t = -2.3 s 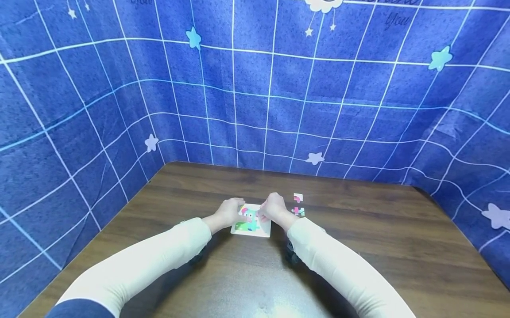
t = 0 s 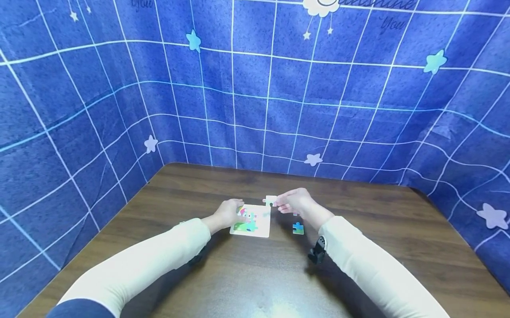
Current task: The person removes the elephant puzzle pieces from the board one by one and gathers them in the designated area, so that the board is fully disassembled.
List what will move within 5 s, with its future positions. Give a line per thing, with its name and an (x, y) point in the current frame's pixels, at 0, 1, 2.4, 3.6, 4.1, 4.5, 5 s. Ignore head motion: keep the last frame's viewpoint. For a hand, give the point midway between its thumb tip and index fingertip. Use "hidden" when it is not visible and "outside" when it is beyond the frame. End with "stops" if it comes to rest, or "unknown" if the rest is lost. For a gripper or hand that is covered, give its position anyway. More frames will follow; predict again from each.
white and teal puzzle edge piece: (270, 201) (303, 194) (316, 198) stops
right hand: (271, 201) (304, 193) (319, 200) (322, 199) (313, 197) (300, 197) (282, 200)

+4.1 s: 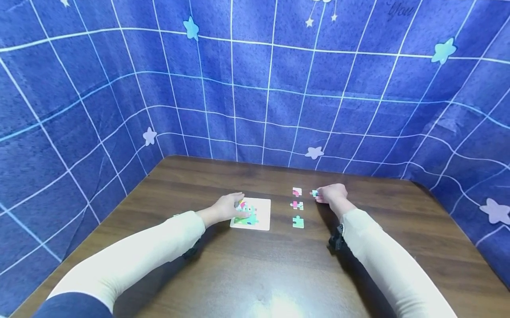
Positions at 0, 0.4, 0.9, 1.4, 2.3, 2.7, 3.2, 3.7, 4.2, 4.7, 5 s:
teal puzzle piece with elephant face: (251, 212) (251, 212) (251, 212) (251, 212) (251, 212) (250, 212) (250, 212) (250, 211) (252, 207) (261, 205) (266, 203)
right hand: (313, 191) (300, 191) (282, 195) (259, 202) (249, 211) (248, 210) (249, 209) (248, 207) (251, 203) (258, 201) (263, 199)

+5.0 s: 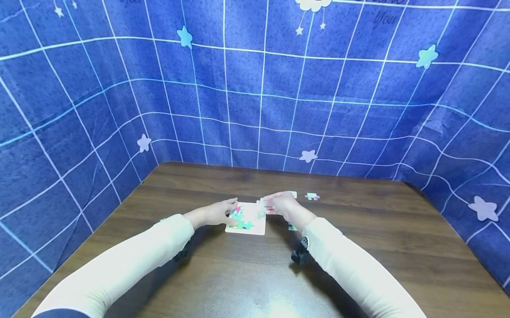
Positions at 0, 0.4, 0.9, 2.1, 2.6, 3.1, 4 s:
teal puzzle piece with elephant face: (261, 207) (271, 205) (286, 203) (317, 208) stops
right hand: (259, 203) (269, 201) (284, 200) (315, 206) (314, 208) (312, 208) (307, 196)

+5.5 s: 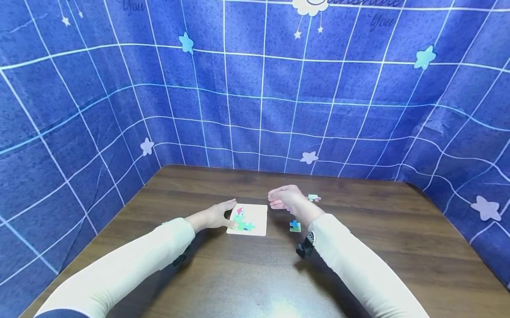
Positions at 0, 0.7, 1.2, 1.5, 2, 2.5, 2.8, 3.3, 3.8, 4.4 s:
teal and green puzzle edge piece: (248, 226) (248, 226) (248, 227) (249, 226) (248, 226) (249, 224) (251, 221) (258, 213) (268, 211) (279, 210)
right hand: (265, 196) (243, 206) (243, 219) (243, 220) (243, 222) (243, 222) (245, 217) (250, 213) (261, 211) (275, 209)

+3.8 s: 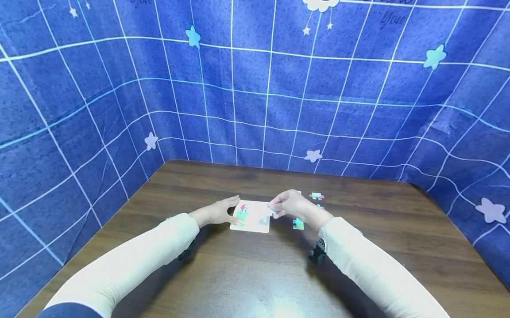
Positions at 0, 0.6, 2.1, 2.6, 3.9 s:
teal and green puzzle edge piece: (272, 208) (283, 208) (322, 223) stops
right hand: (265, 208) (279, 206) (321, 221) (322, 226) (316, 214)

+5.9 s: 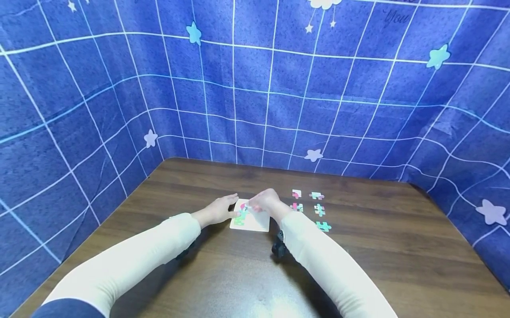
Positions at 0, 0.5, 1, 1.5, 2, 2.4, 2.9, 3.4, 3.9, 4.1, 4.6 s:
white and pink puzzle corner piece: (243, 205) (243, 205) (243, 205) (243, 205) (243, 201) (245, 195) (264, 187) (282, 185) (295, 184) (303, 185) (321, 187)
right hand: (244, 203) (242, 208) (242, 207) (242, 205) (243, 202) (244, 196) (261, 189) (279, 186) (293, 185) (301, 186) (319, 188)

